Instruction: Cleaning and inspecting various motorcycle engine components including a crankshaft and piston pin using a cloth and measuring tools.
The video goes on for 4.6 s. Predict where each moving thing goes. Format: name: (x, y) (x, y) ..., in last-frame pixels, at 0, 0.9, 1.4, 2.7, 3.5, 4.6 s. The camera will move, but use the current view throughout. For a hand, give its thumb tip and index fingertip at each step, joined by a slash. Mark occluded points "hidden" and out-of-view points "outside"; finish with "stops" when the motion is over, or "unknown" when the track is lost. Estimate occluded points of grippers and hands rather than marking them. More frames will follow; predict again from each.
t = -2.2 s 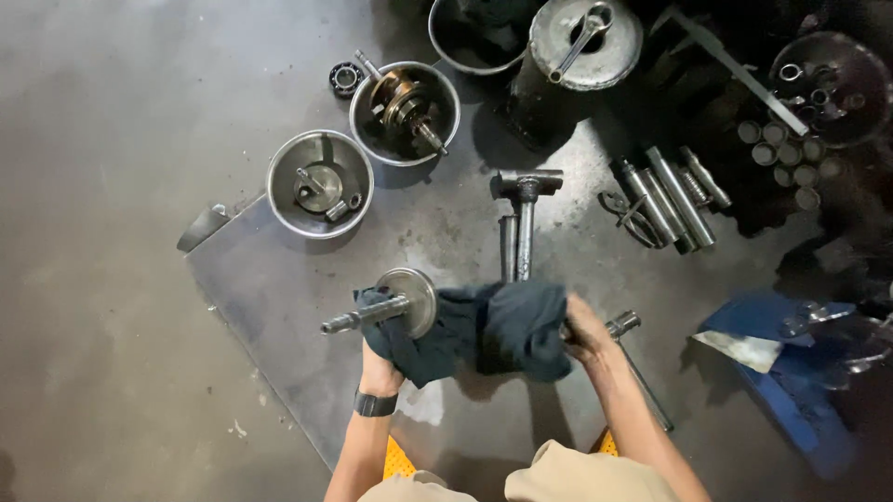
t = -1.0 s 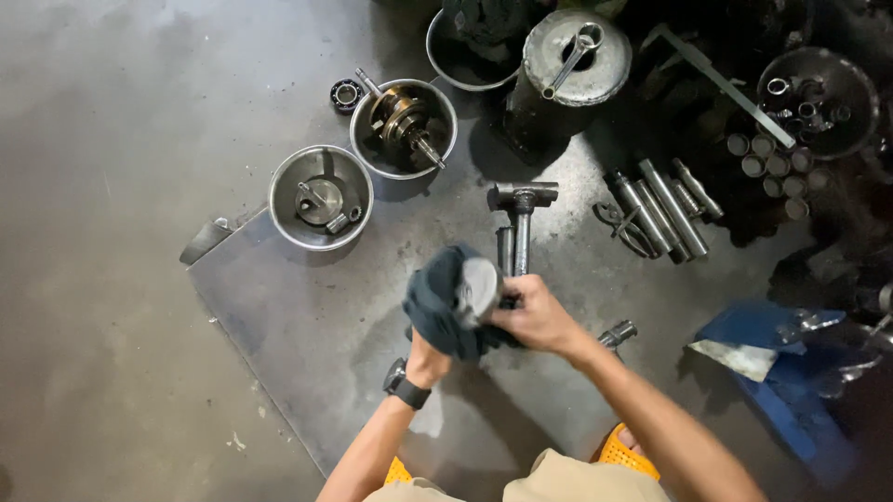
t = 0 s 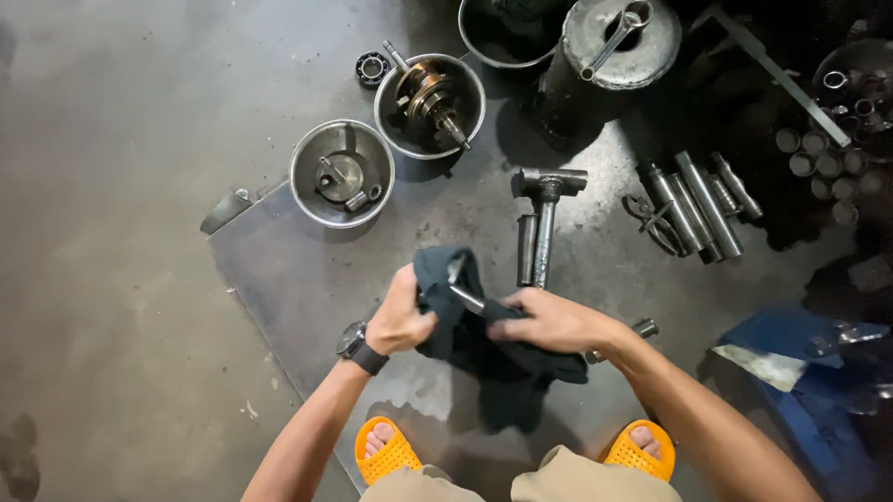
dark teal cloth: (481, 332) (457, 318) (491, 316) (530, 282) (453, 314) (436, 283)
steel crankshaft half with shaft: (465, 293) (435, 285) (424, 321) (455, 287) (456, 267) (452, 279)
left hand: (441, 311)/(453, 274) (399, 278)/(408, 282) (412, 326)/(393, 272) (414, 290)/(420, 271) (448, 288)/(448, 282) (444, 298)/(440, 280)
right hand: (498, 334)/(498, 332) (518, 305)/(522, 296) (553, 295)/(539, 300) (604, 249)/(583, 246) (489, 289)/(479, 292) (467, 338)/(476, 286)

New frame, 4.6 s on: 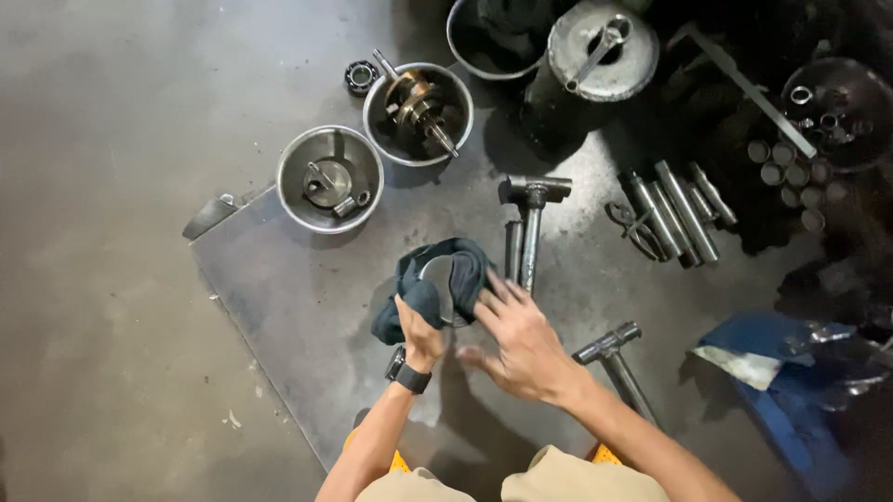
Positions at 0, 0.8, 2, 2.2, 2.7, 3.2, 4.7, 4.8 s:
dark teal cloth: (426, 290) (462, 309) (499, 301) (460, 322) (460, 322) (460, 322) (493, 316) (513, 317)
steel crankshaft half with shaft: (441, 286) (475, 287) (553, 310) (621, 308) (384, 219) (305, 179) (345, 177) (345, 177)
left hand: (433, 305)/(429, 287) (461, 306)/(456, 294) (496, 292)/(492, 288) (450, 281)/(447, 265) (384, 224)/(379, 207) (289, 164)/(282, 155) (504, 348)/(479, 274) (514, 339)/(492, 282)
right hand: (457, 344)/(466, 292) (512, 326)/(500, 271) (543, 336)/(569, 250) (621, 295)/(640, 261) (478, 224)/(478, 208) (491, 276)/(486, 268) (513, 323)/(496, 286) (537, 317)/(524, 267)

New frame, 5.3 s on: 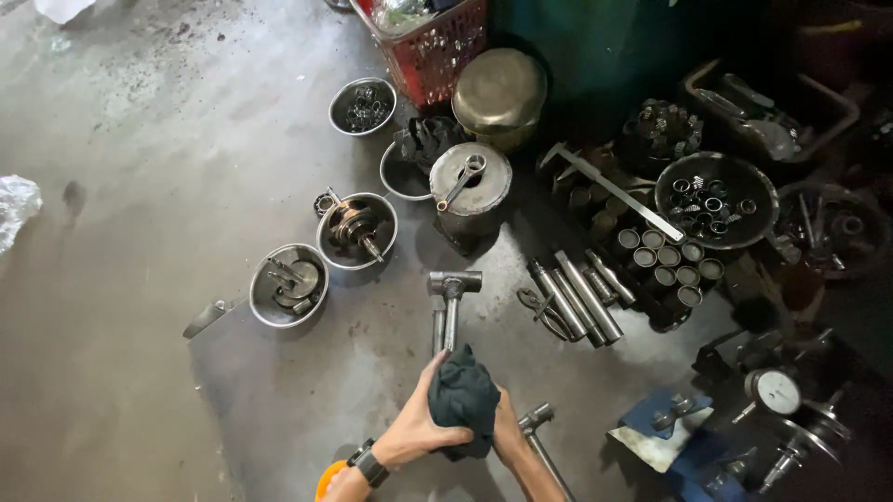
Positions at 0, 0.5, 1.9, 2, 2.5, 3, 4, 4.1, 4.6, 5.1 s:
dark teal cloth: (463, 397) (460, 370) (422, 165) stops
small steel hammer: (541, 443) (545, 443) (498, 365) stops
clear plastic bag with pink-marked parts: hidden hidden hidden hidden hidden hidden (421, 228) (376, 234) (339, 293) (408, 317)
left hand: (465, 432)/(449, 353) (454, 374)/(451, 332) (495, 251)/(517, 217) (510, 248)/(526, 220) (520, 248)/(521, 218) (517, 256)/(525, 237) (390, 291)/(413, 229) (356, 307)/(383, 262) (337, 343)/(356, 307) (407, 340)/(404, 343)
right hand: (474, 389)/(464, 385) (550, 465)/(572, 451) (639, 152)/(634, 157) (675, 139)/(674, 143) (743, 90)/(763, 71) (695, 76)/(706, 61) (444, 181)/(446, 176) (382, 187)/(379, 181) (320, 269)/(314, 229) (420, 288)/(409, 275)

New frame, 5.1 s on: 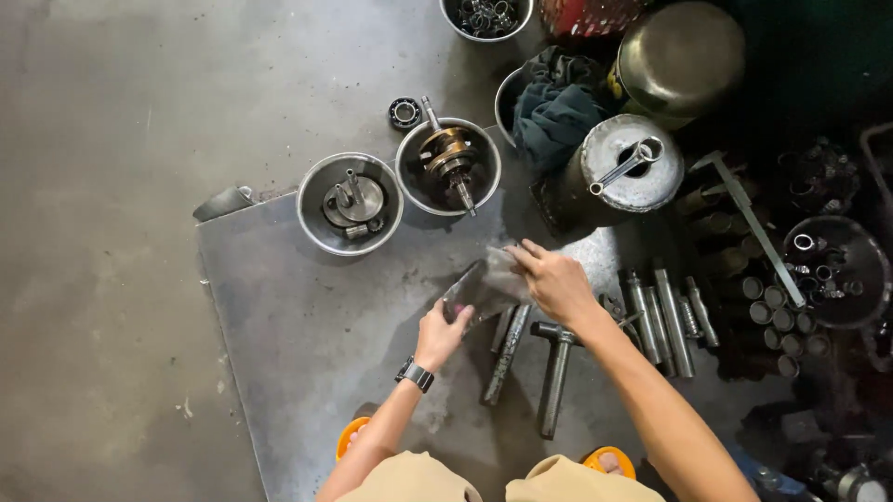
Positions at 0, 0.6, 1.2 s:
clear plastic bag with pink-marked parts: (486, 286) (497, 268) (487, 265)
left hand: (470, 306)/(456, 303) (434, 266)/(462, 260) (437, 269)/(448, 251)
right hand: (526, 267)/(515, 246) (552, 287)/(524, 287) (551, 257)/(544, 236)

